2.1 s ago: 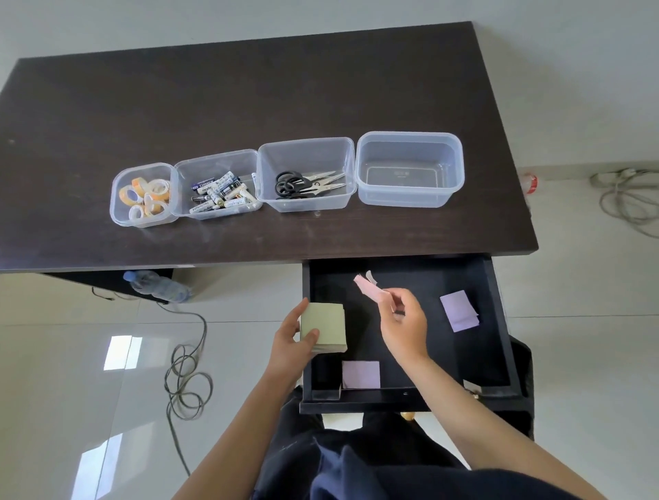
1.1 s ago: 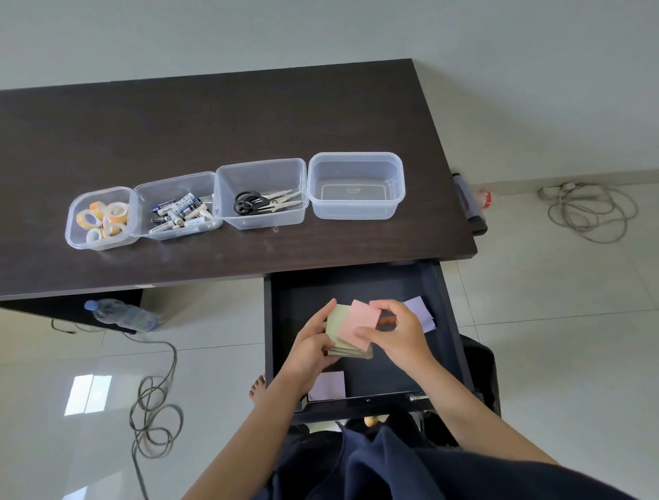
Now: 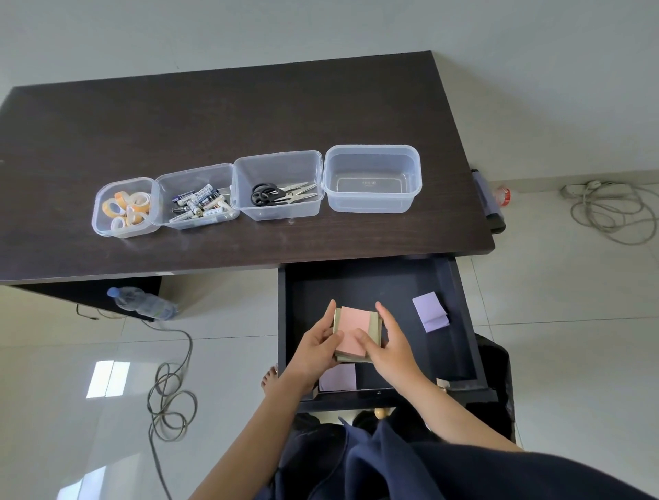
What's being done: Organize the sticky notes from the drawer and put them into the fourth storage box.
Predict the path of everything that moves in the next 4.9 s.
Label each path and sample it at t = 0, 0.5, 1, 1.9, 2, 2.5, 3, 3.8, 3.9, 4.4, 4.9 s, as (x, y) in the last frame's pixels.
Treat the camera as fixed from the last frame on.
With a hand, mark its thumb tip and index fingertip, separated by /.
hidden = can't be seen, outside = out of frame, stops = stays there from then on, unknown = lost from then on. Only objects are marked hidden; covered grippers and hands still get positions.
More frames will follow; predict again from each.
stack of pale green sticky notes: (358, 336) (361, 327) (357, 327) (331, 335) (321, 335) (306, 339) (327, 335) (363, 325) (362, 325) (366, 324) (360, 322)
pink sticky note pad: (353, 331) (356, 324) (351, 325) (324, 333) (313, 331) (298, 335) (319, 332) (354, 329) (355, 333) hidden hidden
purple sticky note pad: (338, 377) (338, 377) (338, 377) (338, 377) (338, 377) (335, 378) (360, 318) (363, 304) (362, 310) (365, 314) (354, 313)
left hand: (342, 333)/(338, 303) (344, 322)/(338, 301) (340, 329)/(329, 300) (318, 343)/(323, 320) (308, 340)/(312, 318) (294, 344)/(297, 322) (314, 340)/(313, 310) (348, 324)/(350, 290) (348, 322)/(350, 288) (352, 322)/(354, 290) (350, 323)/(346, 287)
right hand: (353, 329)/(372, 300) (362, 321)/(383, 294) (356, 321)/(377, 293) (340, 322)/(346, 300) (351, 320)/(352, 310) (337, 371)/(336, 368) (367, 315)/(370, 309) (368, 312)/(375, 293) (368, 315)/(374, 293) (373, 317)/(381, 290) (360, 318)/(373, 289)

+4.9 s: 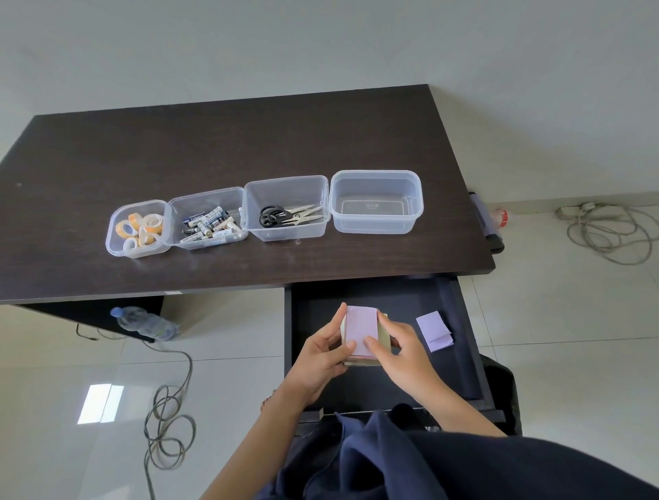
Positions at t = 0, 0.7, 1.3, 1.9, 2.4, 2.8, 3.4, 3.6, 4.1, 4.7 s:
stack of pale green sticky notes: (367, 340) (358, 345) (361, 353) (363, 353) (359, 353) (363, 345) (370, 330) (371, 325) (379, 327) (384, 288)
purple sticky note pad: (435, 331) (435, 331) (433, 327) (414, 339) (370, 316) (368, 322) (372, 315) (372, 312) (377, 313) (378, 278)
left hand: (358, 341)/(352, 305) (350, 348)/(349, 314) (351, 358)/(346, 318) (353, 356)/(348, 318) (353, 354)/(347, 316) (354, 346)/(346, 310) (366, 331)/(356, 297) (364, 318)/(356, 290) (368, 325)/(366, 293) (364, 292)/(368, 260)
right hand: (367, 336)/(378, 308) (356, 340)/(365, 313) (419, 345)/(428, 331) (412, 354)/(410, 343) (373, 327)/(374, 311) (370, 333)/(373, 316) (372, 329)/(381, 298) (370, 327)/(381, 295) (376, 329)/(384, 297) (373, 292)/(381, 253)

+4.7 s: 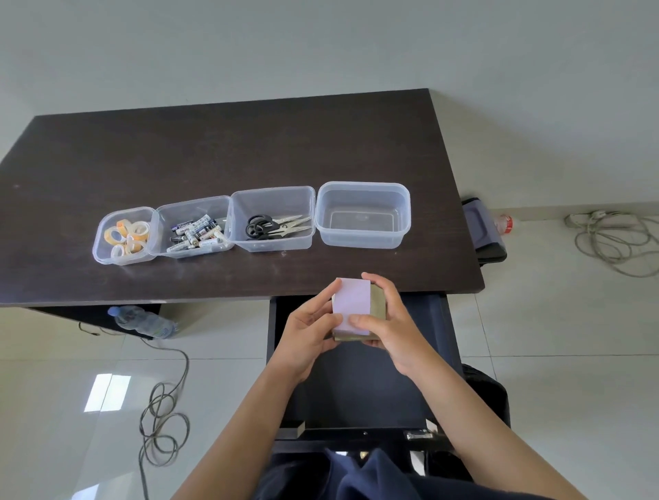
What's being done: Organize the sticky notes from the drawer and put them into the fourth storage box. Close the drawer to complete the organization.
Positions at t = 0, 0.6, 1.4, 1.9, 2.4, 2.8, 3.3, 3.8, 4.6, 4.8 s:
stack of pale green sticky notes: (361, 312) (357, 204) (344, 223) stops
purple sticky note pad: (352, 304) (343, 190) (333, 212) stops
black desk drawer: (364, 370) (364, 370) (364, 370) (364, 370) (364, 370) (364, 370) (364, 370) (364, 370) (369, 354) (369, 354)
left hand: (341, 316)/(346, 282) (318, 215)/(319, 200) (316, 223)/(317, 208) (316, 222)/(316, 208) (316, 221)/(315, 207) (315, 222)/(314, 207) (310, 232)/(306, 210) (302, 402)/(290, 371) (273, 452)/(270, 437) (269, 450)/(268, 439)
right hand: (349, 317)/(360, 275) (341, 201)/(354, 170) (330, 221)/(349, 196) (331, 218)/(357, 209) (330, 220)/(353, 211) (330, 220)/(351, 211) (343, 205)/(366, 189) (365, 388)/(372, 368) (350, 452)/(379, 447) (351, 453)/(394, 447)

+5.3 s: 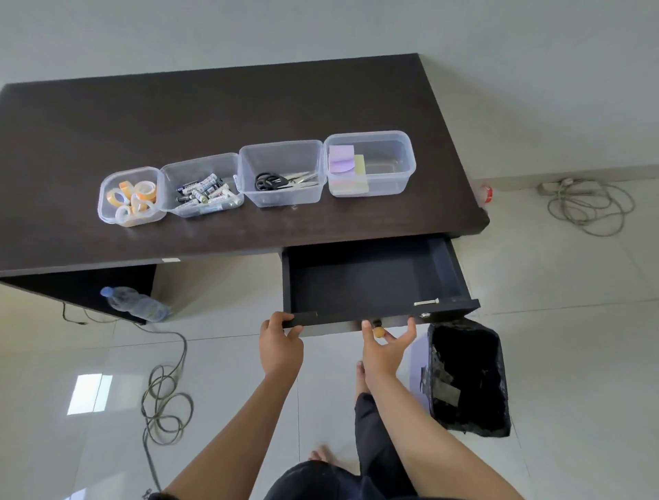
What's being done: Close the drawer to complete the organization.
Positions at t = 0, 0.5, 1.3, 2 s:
black desk drawer: (374, 280) (368, 267) (365, 263) (344, 264)
left hand: (292, 328)/(291, 318) (287, 281)/(273, 244) (293, 254)/(278, 245) (294, 254)/(277, 243)
right hand: (365, 320)/(408, 316) (356, 270)/(397, 267) (352, 255)/(393, 251) (359, 246)/(390, 241)

